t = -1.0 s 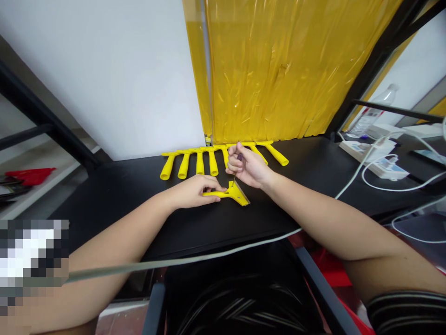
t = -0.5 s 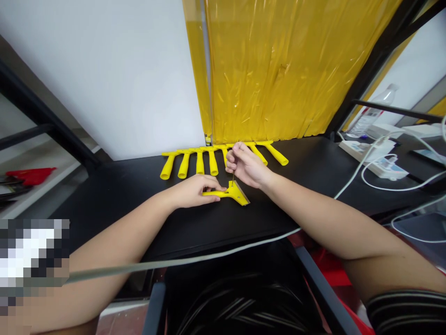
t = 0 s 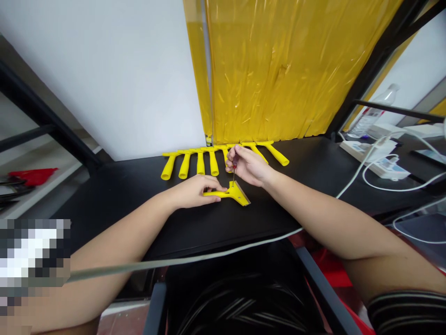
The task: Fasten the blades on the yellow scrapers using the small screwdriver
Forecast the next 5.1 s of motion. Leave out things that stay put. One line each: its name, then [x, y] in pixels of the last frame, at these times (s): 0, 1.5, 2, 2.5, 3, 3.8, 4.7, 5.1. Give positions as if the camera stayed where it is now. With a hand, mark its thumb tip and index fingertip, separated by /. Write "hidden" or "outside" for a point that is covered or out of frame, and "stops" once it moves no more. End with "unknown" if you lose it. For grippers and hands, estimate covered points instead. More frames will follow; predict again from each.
small screwdriver: [234, 167] [236, 165] [236, 165] [235, 166] [234, 166] [236, 169] [253, 172] [249, 179]
right hand: [232, 145]/[235, 154] [233, 145]/[232, 152] [235, 144]/[237, 153] [233, 148]/[237, 155] [233, 149]/[237, 155] [233, 150]/[237, 158] [256, 136]/[257, 152] [252, 153]/[257, 164]

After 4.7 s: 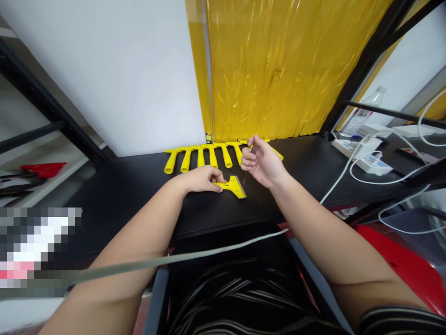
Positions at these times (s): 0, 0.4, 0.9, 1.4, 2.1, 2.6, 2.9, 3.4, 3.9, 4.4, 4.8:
small screwdriver: [249, 165] [245, 171] [244, 172] stops
right hand: [251, 132]/[252, 146] [248, 148]/[252, 158] [248, 148]/[253, 158] [237, 162]/[242, 165] [239, 166]/[232, 160] [242, 156]/[244, 165] [244, 153]/[247, 163] [244, 153]/[237, 165] [247, 148]/[243, 158] [243, 152]/[246, 163] [241, 151]/[245, 163]

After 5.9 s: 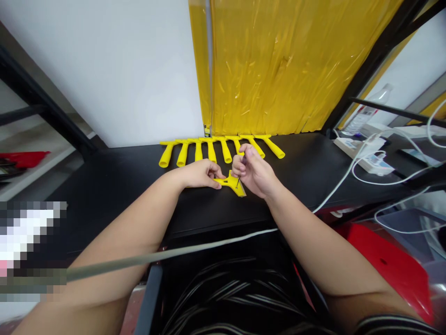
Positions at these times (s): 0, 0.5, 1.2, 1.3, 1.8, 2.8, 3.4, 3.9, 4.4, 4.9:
yellow scraper handle: [225, 181] [224, 181] [225, 181] [225, 181] [224, 181] [223, 182] [223, 181] [220, 174] [217, 172] [211, 163]
small screwdriver: [242, 169] [239, 170] [256, 165] [260, 164] [253, 179] hidden [250, 182] [250, 181] [250, 180] [252, 165]
left hand: [223, 190]/[222, 183] [222, 188]/[222, 183] [222, 189]/[222, 184] [222, 188]/[222, 184] [222, 188]/[222, 183] [220, 188]/[221, 182] [220, 187]/[221, 181] [218, 183]/[221, 173] [217, 180]/[218, 170] [211, 172]/[212, 163]
right hand: [244, 147]/[243, 155] [240, 152]/[242, 161] [275, 133]/[262, 155] [264, 139]/[257, 157] [246, 186]/[239, 186] unknown

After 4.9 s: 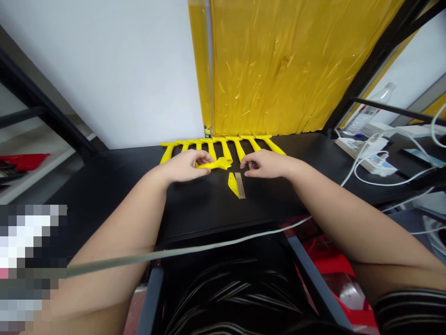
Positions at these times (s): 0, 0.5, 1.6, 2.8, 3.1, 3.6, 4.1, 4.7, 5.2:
yellow scraper handle: [212, 165] [213, 168] [218, 174] [222, 174] [222, 175] [207, 168] [211, 166] [215, 162] [216, 162]
small screwdriver: [253, 166] [248, 177] [240, 158] hidden hidden [248, 167] [247, 161] [242, 162] [243, 159]
left hand: [212, 173]/[213, 165] [213, 175]/[213, 168] [218, 180]/[219, 174] [222, 180]/[226, 175] [222, 179]/[225, 176] [206, 173]/[210, 166] [208, 172]/[210, 165] [215, 167]/[213, 162] [218, 165]/[220, 159]
right hand: [246, 176]/[241, 172] [240, 188]/[230, 182] [231, 171]/[226, 161] [230, 167]/[230, 170] [232, 170]/[229, 171] [240, 177]/[239, 173] [233, 169]/[235, 167] [228, 173]/[228, 164] [230, 166]/[231, 164]

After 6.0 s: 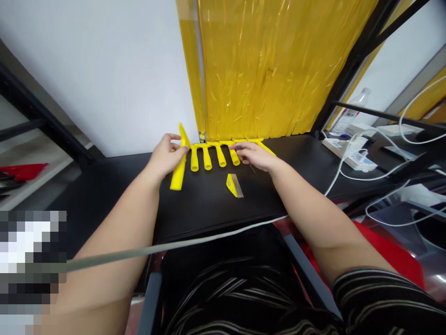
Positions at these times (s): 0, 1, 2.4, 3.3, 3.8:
yellow scraper handle: [180, 163] [145, 175] stops
scraper blade with yellow clamp plate: [235, 185] [235, 185] [278, 173] [288, 148] [288, 150]
small screwdriver: [249, 163] [225, 145] [202, 169] stops
left hand: [188, 149]/[181, 140] [209, 149]/[210, 153] [204, 162]/[202, 168] [206, 165]/[201, 171] [207, 166]/[202, 172]
right hand: [235, 155]/[231, 152] [227, 152]/[236, 150] [279, 179]/[273, 179] [288, 149]/[284, 149] [286, 149]/[284, 148]

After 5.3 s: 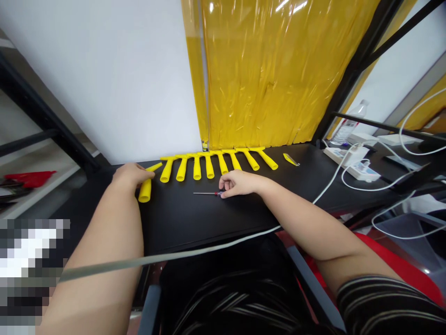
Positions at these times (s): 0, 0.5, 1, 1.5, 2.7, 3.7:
yellow scraper handle: [146, 184] [212, 174] [224, 166] [274, 148] [277, 155] [277, 155]
left hand: [173, 156]/[160, 157] [219, 165]/[204, 158] [214, 169]/[208, 174] [198, 162]/[190, 169] [202, 166]/[195, 171] [202, 167]/[194, 172]
right hand: [222, 199]/[222, 191] [209, 184]/[214, 175] [223, 178]/[220, 170] [269, 148]/[274, 148] [291, 159]/[290, 159] unknown

